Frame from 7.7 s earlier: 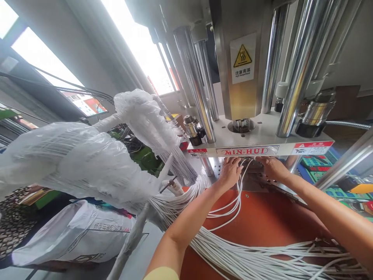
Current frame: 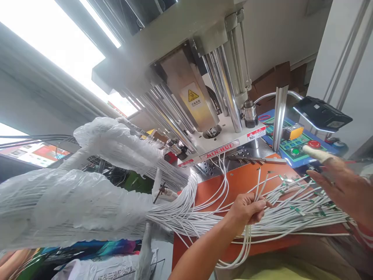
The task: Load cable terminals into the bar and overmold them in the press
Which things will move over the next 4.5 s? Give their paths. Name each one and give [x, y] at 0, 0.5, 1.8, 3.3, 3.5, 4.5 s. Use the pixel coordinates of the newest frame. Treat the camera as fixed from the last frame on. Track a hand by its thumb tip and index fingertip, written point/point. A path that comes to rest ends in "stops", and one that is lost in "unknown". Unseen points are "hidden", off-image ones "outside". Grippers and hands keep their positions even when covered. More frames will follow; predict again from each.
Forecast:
metal terminal holder bar: [259, 160] [259, 160] hidden hidden hidden [246, 169]
small bunch of white cables: [249, 222] [251, 213] [238, 207] [248, 209] [247, 209] [234, 204]
left hand: [269, 202]/[273, 209] [269, 189]/[265, 195] [247, 179]/[244, 186] [257, 184]/[255, 185] [256, 183]/[254, 185] [238, 175]/[239, 177]
right hand: [306, 172]/[301, 157] [261, 187]/[247, 174] unknown

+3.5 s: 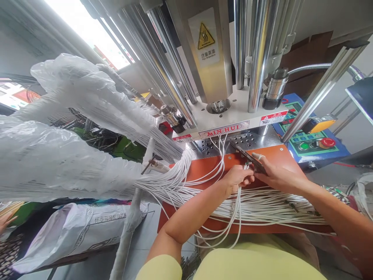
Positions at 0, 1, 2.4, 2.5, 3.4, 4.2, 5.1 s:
small bunch of white cables: [239, 196] [228, 190] [228, 196] [228, 194] [229, 185] [229, 189] [231, 183]
left hand: [255, 173]/[253, 175] [238, 162]/[238, 164] [247, 167]/[249, 167] [248, 167]/[248, 165] [241, 161]/[241, 161] [240, 162]/[245, 163] [239, 158]/[238, 157]

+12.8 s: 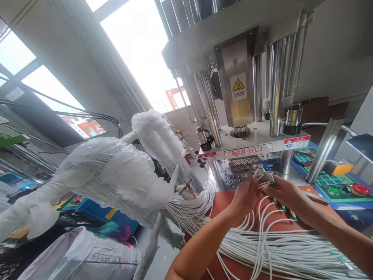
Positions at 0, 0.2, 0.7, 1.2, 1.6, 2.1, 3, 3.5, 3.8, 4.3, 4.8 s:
small bunch of white cables: [256, 183] [251, 181] [235, 170] [198, 204] [226, 186] [204, 182] [261, 231] [263, 233] [266, 237] [275, 254] [275, 255]
left hand: [257, 178]/[261, 190] [252, 179]/[259, 190] [141, 200]/[156, 190] [191, 183]/[199, 177] [224, 179]/[227, 173] [195, 156]/[198, 151] [256, 200]/[257, 208] [262, 204]/[260, 210] [270, 218]/[268, 222] [280, 232]/[280, 237] [278, 237]/[277, 237]
right hand: [260, 182]/[261, 185] [252, 178]/[257, 184] [245, 147]/[245, 152] [184, 195]/[184, 200] [216, 171]/[221, 170] unknown

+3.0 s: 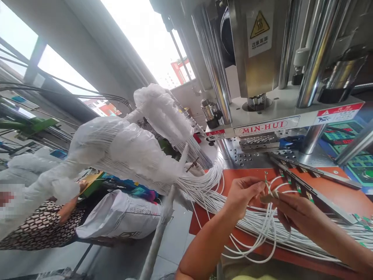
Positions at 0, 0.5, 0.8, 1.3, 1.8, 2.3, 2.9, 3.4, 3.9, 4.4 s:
small bunch of white cables: [268, 212] [270, 213] [273, 217] [281, 232] [281, 233] [279, 234] [283, 220] [281, 237] [275, 232] [271, 232]
left hand: [267, 183]/[267, 189] [274, 186]/[270, 191] [280, 200]/[277, 202] [290, 213]/[289, 217] [286, 217]/[285, 217] [288, 221]/[286, 218] [287, 222]/[286, 218] [284, 212]/[280, 212] [258, 201]/[257, 203] [226, 209]/[227, 204]
right hand: [269, 205]/[270, 211] [275, 202]/[272, 201] [280, 194]/[272, 190] [287, 203]/[286, 208] [287, 210]/[283, 208] [289, 216]/[282, 204] [291, 215]/[286, 201] [290, 208]/[284, 191] [279, 216]/[294, 244] [275, 216]/[278, 236]

